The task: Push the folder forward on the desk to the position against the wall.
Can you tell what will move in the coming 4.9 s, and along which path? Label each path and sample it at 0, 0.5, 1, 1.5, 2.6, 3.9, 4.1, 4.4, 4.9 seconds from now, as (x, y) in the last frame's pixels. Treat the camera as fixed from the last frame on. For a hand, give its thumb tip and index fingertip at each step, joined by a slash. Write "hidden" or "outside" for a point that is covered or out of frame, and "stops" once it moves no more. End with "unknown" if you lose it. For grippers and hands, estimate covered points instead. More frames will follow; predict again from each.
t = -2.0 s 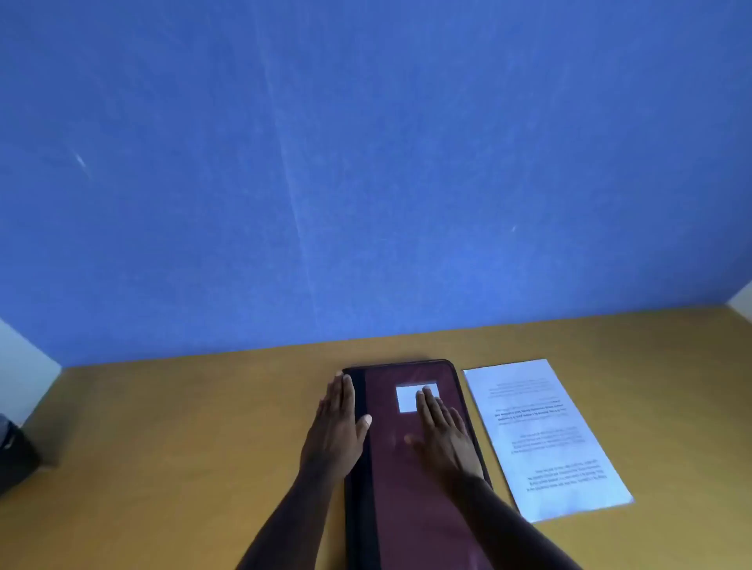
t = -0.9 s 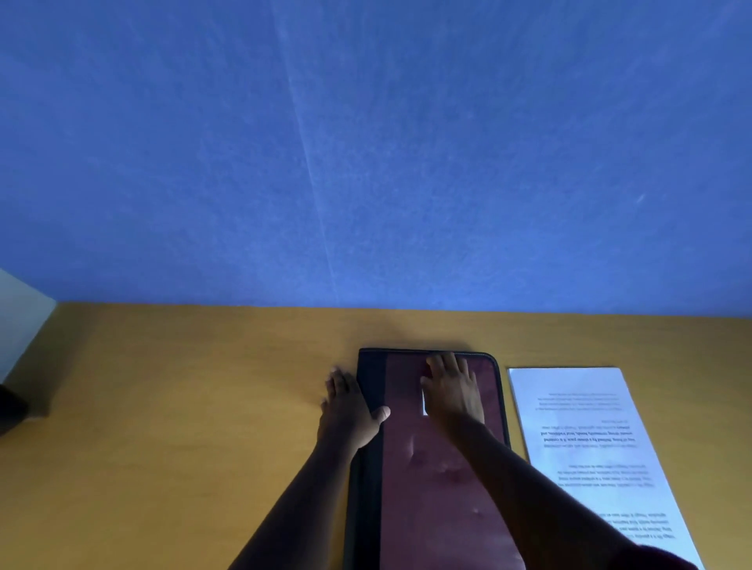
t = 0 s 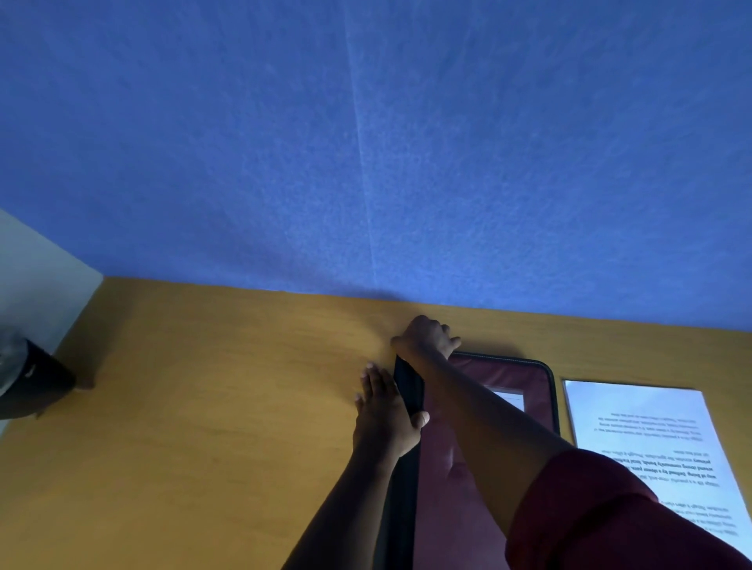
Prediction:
left hand: (425, 409)/(377, 364) (426, 409)/(377, 366) (426, 409)/(378, 367) (426, 409)/(379, 367) (426, 411)/(379, 368) (418, 463)/(379, 412) (415, 485)/(378, 429) (410, 521)/(375, 457) (403, 552)/(372, 480)
right hand: (404, 341)/(414, 334) (424, 341)/(430, 335) (492, 346)/(500, 342) (562, 372)/(572, 372) (576, 389)/(565, 384) (588, 490)/(579, 479) (589, 512)/(581, 504) (595, 554)/(588, 545) outside

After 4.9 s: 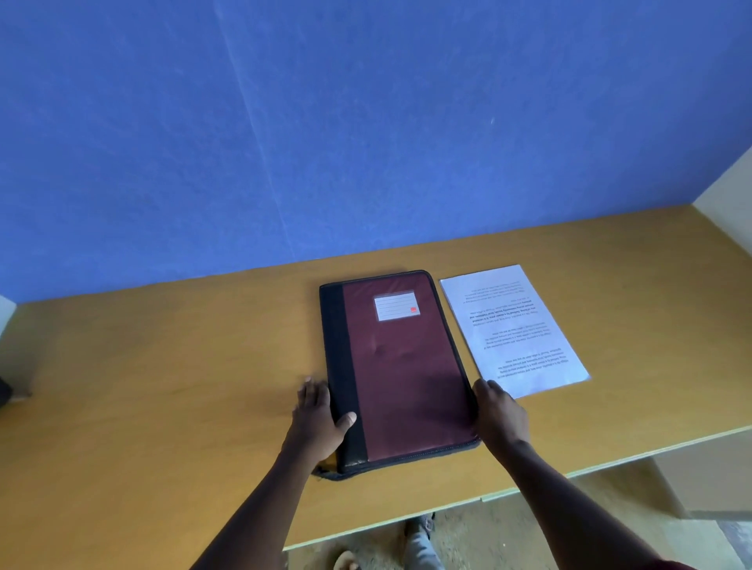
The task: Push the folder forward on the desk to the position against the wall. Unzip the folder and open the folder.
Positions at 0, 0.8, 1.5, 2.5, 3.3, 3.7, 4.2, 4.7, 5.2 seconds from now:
left hand: (352, 410)/(319, 378) (346, 462)/(330, 443) (332, 483)/(328, 485) (317, 480)/(311, 481) (354, 428)/(353, 401) (410, 392)/(399, 357) (463, 360)/(425, 325) (467, 362)/(425, 321) (472, 362)/(446, 308)
right hand: (484, 406)/(480, 403) (501, 457)/(491, 451) (460, 477)/(448, 468) (337, 486)/(331, 483) (399, 432)/(396, 432) (447, 391)/(440, 371) (469, 352)/(453, 329) (469, 342)/(457, 323) (464, 356)/(450, 328)

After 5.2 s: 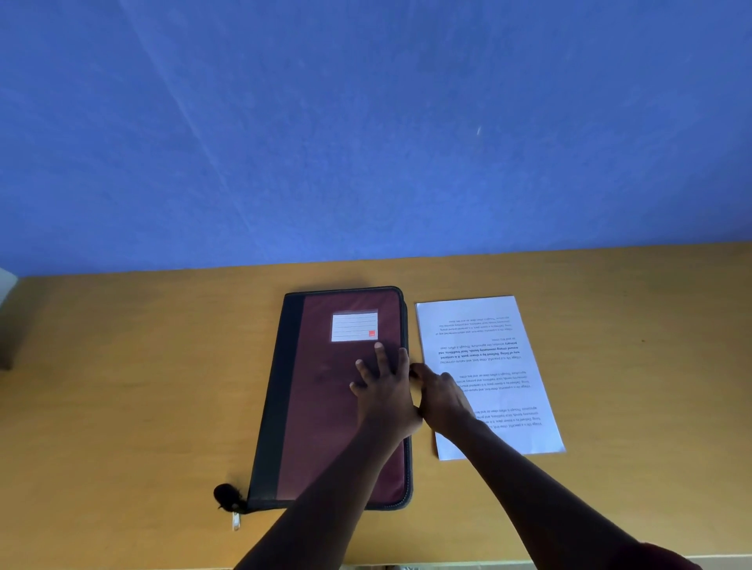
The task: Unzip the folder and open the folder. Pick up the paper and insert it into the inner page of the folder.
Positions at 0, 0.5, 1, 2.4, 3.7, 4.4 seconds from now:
maroon zip folder with black trim: (336, 391) (328, 392) (307, 406) (262, 398) stops
left hand: (420, 411)/(402, 345) (391, 381)/(385, 339) (253, 349)/(268, 310) (164, 387)/(152, 353) (355, 381)/(357, 343) (437, 376)/(431, 346)
right hand: (417, 400)/(409, 365) (414, 399)/(403, 380) (364, 420)/(395, 378) (362, 418)/(395, 380) (446, 404)/(468, 373) (513, 387)/(535, 361)

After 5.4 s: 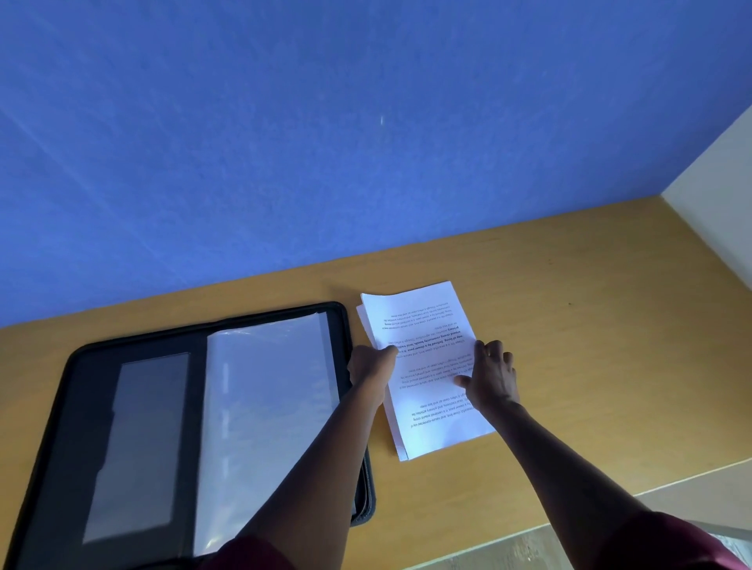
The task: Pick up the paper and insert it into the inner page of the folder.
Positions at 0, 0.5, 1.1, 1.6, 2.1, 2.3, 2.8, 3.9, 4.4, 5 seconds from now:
stack of printed white paper: (427, 365) (430, 362) (434, 354) (436, 306) (440, 316) (442, 319) (445, 321) (361, 327) (301, 292) (260, 220)
left hand: (393, 352)/(386, 361) (405, 348)/(396, 349) (402, 346)/(405, 334) (392, 309)/(399, 293) (393, 324)/(397, 312) (394, 332)/(398, 322) (395, 334)/(400, 324) (318, 336)/(323, 312) (240, 298)/(253, 298) (230, 342)/(236, 323)
right hand: (458, 379)/(479, 350) (458, 378)/(478, 350) (455, 370)/(477, 346) (472, 313)/(476, 298) (474, 330)/(475, 320) (474, 340)/(473, 332) (478, 346)/(474, 337) (398, 326)/(393, 308) (334, 285)/(332, 268) (296, 230)/(296, 214)

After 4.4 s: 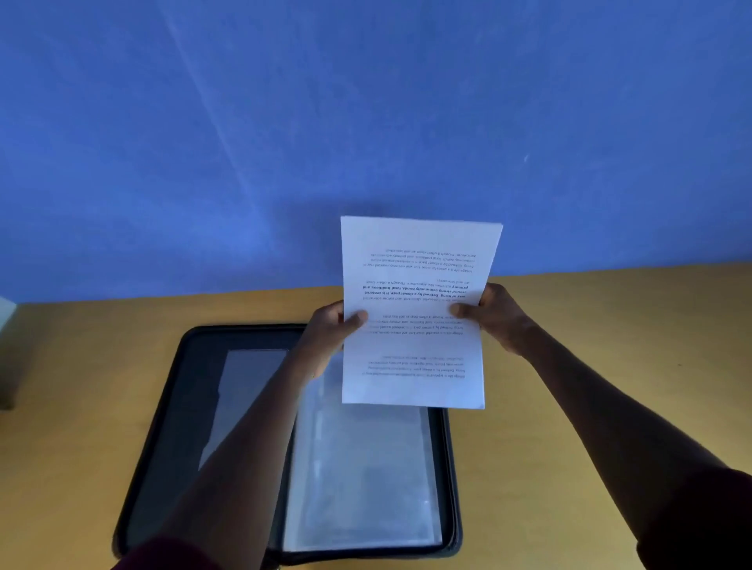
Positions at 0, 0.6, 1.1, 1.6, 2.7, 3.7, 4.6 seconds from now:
stack of printed white paper: (415, 311) (381, 236) (365, 233) (351, 256) (365, 269) (366, 284) (361, 307)
left hand: (360, 309)/(369, 310) (329, 346)/(335, 329) (337, 347)/(342, 346) (342, 346)/(344, 351) (318, 339)/(322, 341) (296, 334)/(301, 338) (327, 342)/(327, 333)
right hand: (449, 309)/(446, 292) (415, 250)/(417, 236) (396, 245)/(396, 231) (382, 267)/(382, 257) (395, 273)/(394, 259) (395, 278)/(397, 270) (388, 301)/(389, 291)

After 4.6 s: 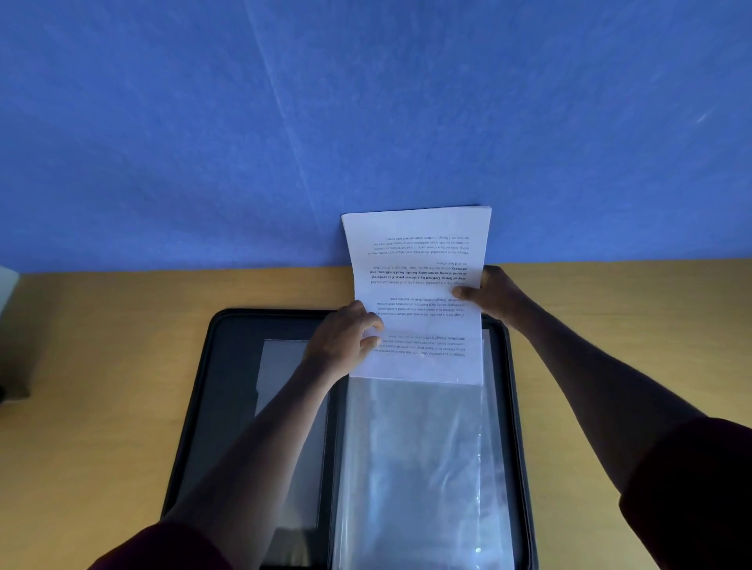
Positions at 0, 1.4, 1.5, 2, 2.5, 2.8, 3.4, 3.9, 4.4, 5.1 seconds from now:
stack of printed white paper: (417, 296) (415, 315) (416, 320) (417, 336) (417, 342) (417, 355) (416, 363) (416, 370) (418, 389) (419, 406)
left hand: (379, 339)/(379, 328) (437, 391)/(432, 340) (437, 390)/(431, 340) (437, 390)/(431, 339) (438, 389)/(431, 338) (438, 389)/(431, 338) (439, 389)/(430, 339) (438, 387)/(430, 338) (440, 388)/(430, 337) (426, 405)/(412, 349)
right hand: (453, 293)/(451, 278) (456, 276)/(453, 265) (457, 280)/(453, 269) (458, 292)/(456, 282) (463, 287)/(458, 279) (462, 301)/(457, 292) (443, 285)/(438, 268) (426, 291)/(412, 278) (437, 297)/(417, 300) (424, 310)/(406, 312)

